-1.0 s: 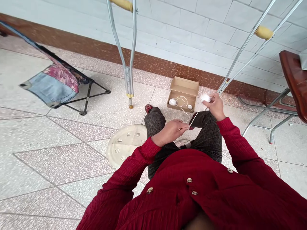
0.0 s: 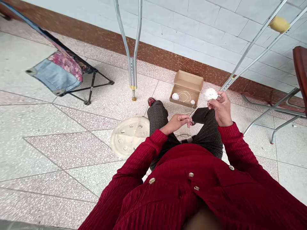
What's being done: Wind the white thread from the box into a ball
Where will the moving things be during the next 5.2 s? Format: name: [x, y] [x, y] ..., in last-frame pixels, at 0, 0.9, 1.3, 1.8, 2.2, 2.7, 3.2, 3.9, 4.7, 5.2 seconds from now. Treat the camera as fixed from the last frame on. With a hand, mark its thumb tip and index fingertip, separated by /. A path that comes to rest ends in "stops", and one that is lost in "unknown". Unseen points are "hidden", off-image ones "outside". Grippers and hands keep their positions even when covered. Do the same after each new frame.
large white yarn ball: [211, 95] [215, 99] [192, 128] [202, 120] [213, 107] [248, 103] [278, 122] [228, 102] [212, 113] [216, 106]
left hand: [194, 120]/[191, 126] [192, 129]/[187, 136] [186, 118]/[182, 124] [193, 121]/[191, 128] [186, 119]/[184, 126] [171, 92]/[173, 94] [160, 50]/[159, 53] [212, 99]/[209, 108] [200, 100]/[198, 109] [199, 108]/[197, 115]
right hand: [209, 100]/[215, 95] [213, 105]/[215, 100] [194, 131]/[193, 123] [205, 125]/[199, 112] [216, 112]/[213, 107] [252, 109]/[244, 97] [281, 120]/[266, 106] [228, 108]/[228, 99] [214, 117]/[212, 106] [218, 107]/[217, 105]

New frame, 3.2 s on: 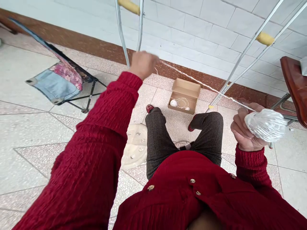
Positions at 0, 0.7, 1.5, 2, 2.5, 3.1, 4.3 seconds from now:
large white yarn ball: [266, 125] [222, 108] [208, 118] [212, 112] [207, 115] [207, 111] [205, 112]
left hand: [159, 62]/[158, 64] [208, 106]/[205, 114] [196, 107]/[195, 116] [196, 114]/[194, 121] [201, 116]/[200, 120] [194, 126]/[192, 133] [193, 131]/[190, 138]
right hand: [268, 124]/[256, 111] [223, 113]/[223, 105] [211, 123]/[208, 112] [214, 113]/[213, 111] [209, 119]/[207, 111] [208, 116]/[208, 108] [205, 116]/[208, 111]

